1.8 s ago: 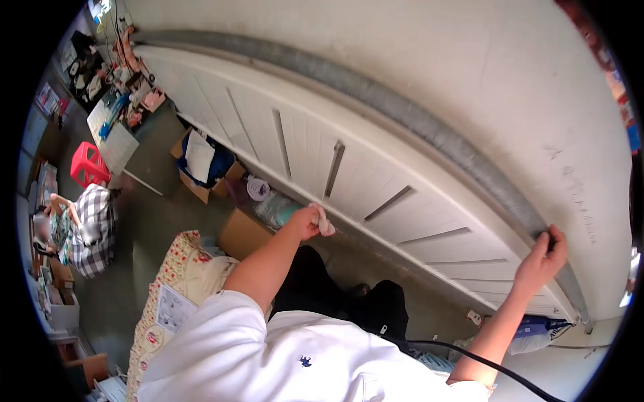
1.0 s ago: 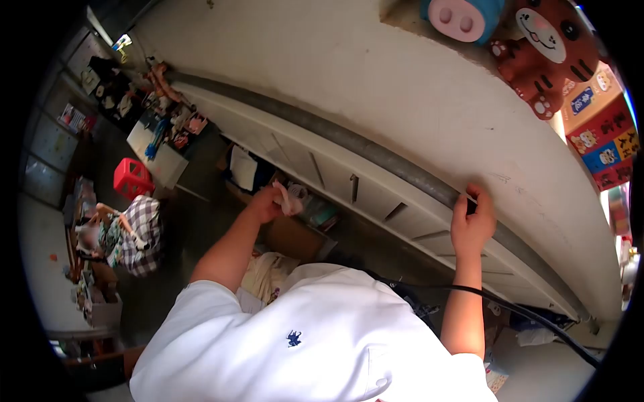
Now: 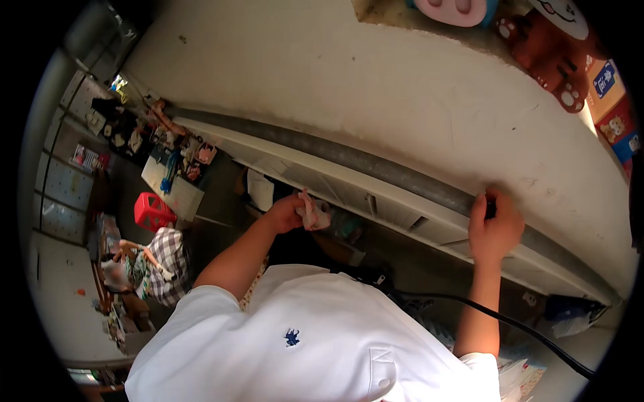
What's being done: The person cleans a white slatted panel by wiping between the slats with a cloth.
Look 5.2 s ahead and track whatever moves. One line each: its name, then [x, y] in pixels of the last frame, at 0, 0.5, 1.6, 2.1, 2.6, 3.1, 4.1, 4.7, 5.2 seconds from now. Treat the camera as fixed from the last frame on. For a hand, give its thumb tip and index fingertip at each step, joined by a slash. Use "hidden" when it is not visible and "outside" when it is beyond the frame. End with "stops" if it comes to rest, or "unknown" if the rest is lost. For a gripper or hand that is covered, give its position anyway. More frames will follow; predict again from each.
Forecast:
pink and white cloth: [313, 213] [316, 217] [337, 212] [340, 206] [346, 203] [340, 207] [337, 212] stops
left hand: [305, 203]/[311, 198] [314, 212]/[324, 208] [259, 182]/[262, 177] [241, 138]/[245, 135] [248, 154]/[249, 151] [252, 153]/[253, 151] [258, 151]/[258, 150] stops
right hand: [483, 198]/[489, 194] [441, 242]/[439, 234] [338, 213]/[340, 214] [348, 204]/[350, 205] [339, 204]/[348, 202] [333, 210]/[341, 205] stops

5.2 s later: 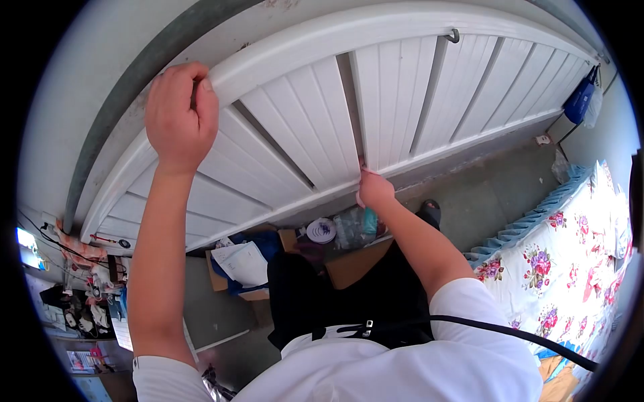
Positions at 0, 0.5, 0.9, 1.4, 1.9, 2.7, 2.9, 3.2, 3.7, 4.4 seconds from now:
pink and white cloth: [361, 191] [364, 178] [363, 193] [364, 188] [382, 174] [372, 178] [364, 180] [368, 177] [375, 175] [366, 180]
left hand: [203, 80]/[207, 72] [203, 80]/[206, 71] [203, 80]/[205, 73] [203, 80]/[203, 75] [203, 80]/[204, 75] [203, 80]/[205, 75] [203, 81]/[205, 76] [201, 81]/[204, 78] [203, 81]/[205, 78] [195, 86]/[194, 85]
right hand: [365, 187]/[363, 181] [365, 197]/[360, 172] [365, 195]/[364, 180] [371, 191]/[368, 180] [369, 178]/[371, 174] [359, 183]/[362, 178] [350, 192]/[353, 182] [352, 193]/[356, 182] [358, 192]/[362, 180] [345, 198]/[352, 185]

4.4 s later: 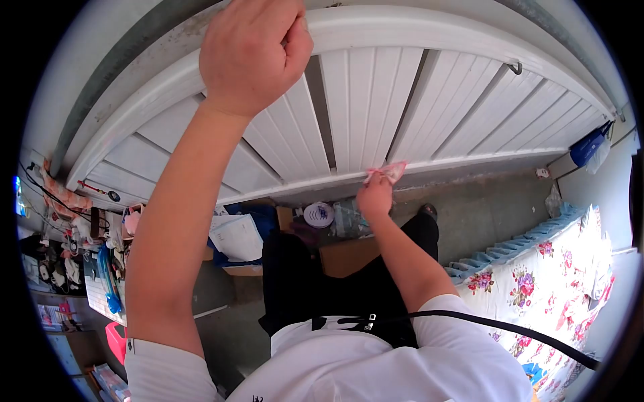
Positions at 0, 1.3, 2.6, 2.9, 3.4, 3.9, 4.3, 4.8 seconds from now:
pink and white cloth: [387, 173] [346, 181] [340, 180] [344, 182] [340, 183] [336, 187] [332, 217] [306, 230]
left hand: [298, 17]/[300, 15] [291, 17]/[288, 19] [293, 18]/[289, 21] [293, 19]/[289, 21] [293, 17]/[289, 19] [293, 17]/[287, 17] [293, 76]/[295, 65] [313, 231]/[308, 226]
right hand: [364, 186]/[373, 174] [330, 189]/[332, 175] [330, 193]/[335, 173] [331, 192]/[332, 177] [333, 199]/[335, 179] [336, 207]/[336, 180] [344, 221]/[332, 204] [310, 233]/[312, 219]

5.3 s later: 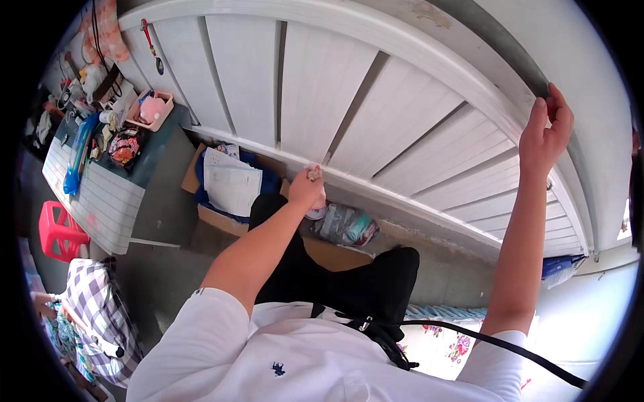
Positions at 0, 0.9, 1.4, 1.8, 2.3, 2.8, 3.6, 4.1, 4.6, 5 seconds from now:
pink and white cloth: [316, 181] [335, 178] [331, 177] [331, 178] [330, 175] [325, 172] [325, 171] [325, 172] [319, 206] hidden
left hand: [320, 178]/[313, 174] [333, 178]/[324, 166] [325, 185]/[322, 167] [321, 180]/[321, 169] [320, 186]/[322, 173] [322, 184]/[323, 175] [324, 187]/[323, 177] [324, 188]/[322, 176] [325, 177]/[323, 169] [324, 178]/[325, 153]
right hand: [541, 101]/[547, 88] [546, 90]/[547, 77] stops

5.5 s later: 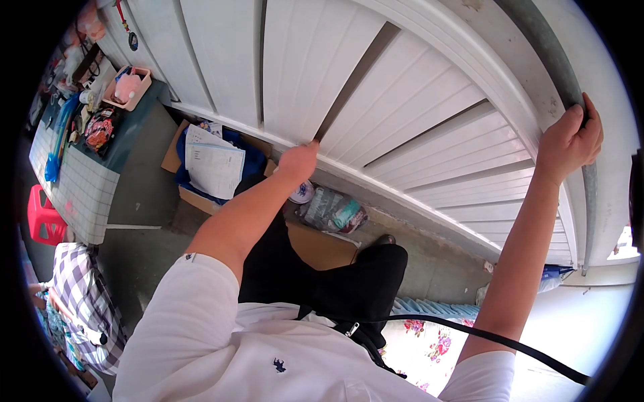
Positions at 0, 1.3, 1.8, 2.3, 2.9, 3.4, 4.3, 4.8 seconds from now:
pink and white cloth: hidden hidden hidden [312, 184] [309, 182] [317, 178] [312, 199] [332, 227]
crumpled white paper scrap: hidden hidden hidden hidden hidden hidden [306, 160] [326, 173]
left hand: [308, 156]/[312, 143] [305, 161]/[310, 147] [306, 162]/[304, 152] [313, 150]/[311, 159] [311, 149]/[310, 159] [316, 145]/[318, 153] [306, 166]/[309, 169] [326, 190]/[339, 182]
right hand: [578, 106]/[582, 92] [578, 107]/[581, 91] [578, 107]/[582, 92] [579, 108]/[581, 92] [578, 107]/[580, 91] [578, 106]/[581, 92] [576, 106]/[583, 96] [374, 228]/[378, 215]

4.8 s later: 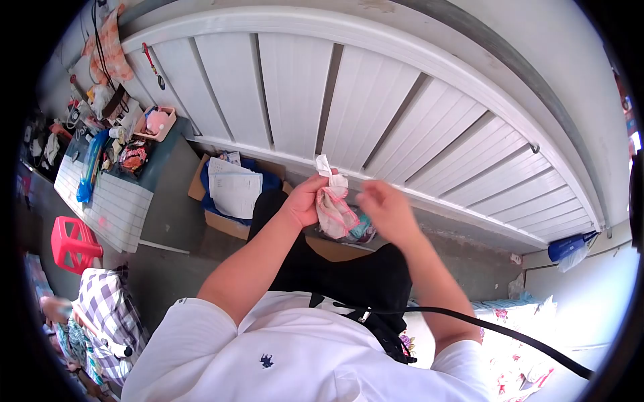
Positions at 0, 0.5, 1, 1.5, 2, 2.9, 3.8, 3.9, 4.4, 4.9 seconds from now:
pink and white cloth: [335, 208] [340, 211] [354, 214] [333, 202] [382, 192] [306, 165] [277, 156] [277, 155] [297, 165] [318, 171]
crumpled white paper scrap: [323, 165] [324, 178] [268, 199] [275, 200] [282, 202] [263, 192] hidden hidden hidden hidden
left hand: [325, 177]/[335, 171] [329, 186]/[334, 177] [268, 194]/[275, 190] [322, 207]/[322, 207] [290, 189]/[298, 185] [264, 181]/[281, 176] [282, 158]/[282, 161] [283, 156]/[283, 160] [293, 157]/[291, 161] [313, 161]/[308, 160]
right hand: [364, 194]/[368, 187] [344, 222]/[346, 208] [356, 220]/[353, 210] [330, 210]/[332, 206] [382, 188]/[386, 183] [308, 161]/[306, 160] [282, 164]/[276, 159] [281, 165]/[275, 160] [341, 200]/[341, 198] [388, 182]/[384, 175]

